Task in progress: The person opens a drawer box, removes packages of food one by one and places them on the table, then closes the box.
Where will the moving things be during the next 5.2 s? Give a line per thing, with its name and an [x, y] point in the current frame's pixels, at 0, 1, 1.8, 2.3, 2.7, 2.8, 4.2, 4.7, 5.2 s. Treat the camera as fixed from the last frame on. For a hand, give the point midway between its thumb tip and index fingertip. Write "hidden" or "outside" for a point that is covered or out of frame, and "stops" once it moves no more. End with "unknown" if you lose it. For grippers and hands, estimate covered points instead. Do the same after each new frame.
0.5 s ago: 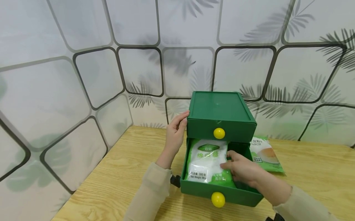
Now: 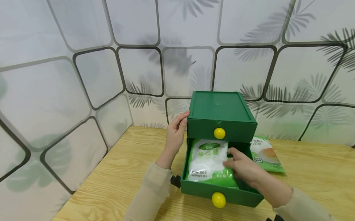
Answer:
green and white sugar bag: [211, 163] [214, 160] [225, 165] [235, 166] [243, 166] [247, 167] [303, 154] [305, 150] [307, 145]
right hand: [221, 157] [228, 152] [238, 156] unknown

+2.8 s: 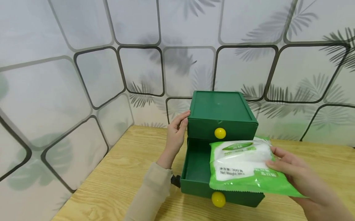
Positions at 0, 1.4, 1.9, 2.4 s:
green and white sugar bag: [248, 167] [304, 155] [306, 150] [308, 146]
right hand: [262, 157] [324, 141] unknown

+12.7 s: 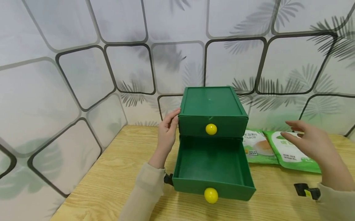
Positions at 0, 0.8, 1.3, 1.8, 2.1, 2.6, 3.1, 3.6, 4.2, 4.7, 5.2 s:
green drawer with yellow knob: [212, 169] [212, 169] [212, 169] [212, 169] [212, 169] [212, 169] [212, 169] [212, 169] [213, 168] [213, 165] [213, 162]
right hand: [281, 127] [259, 129] [244, 143] [231, 161] [219, 176] [206, 195] [206, 203] [207, 203] [208, 198] [209, 191] [209, 183]

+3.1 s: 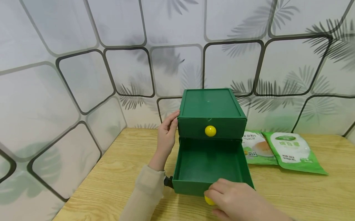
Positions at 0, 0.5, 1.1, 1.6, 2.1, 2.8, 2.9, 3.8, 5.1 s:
green drawer with yellow knob: [212, 171] [212, 171] [213, 169] [213, 166] [213, 164] [212, 160] [212, 159] [212, 154] [210, 150]
right hand: [206, 205] [207, 204] [208, 199] [209, 193] [209, 185] [209, 177] [209, 177] [209, 168] [207, 158]

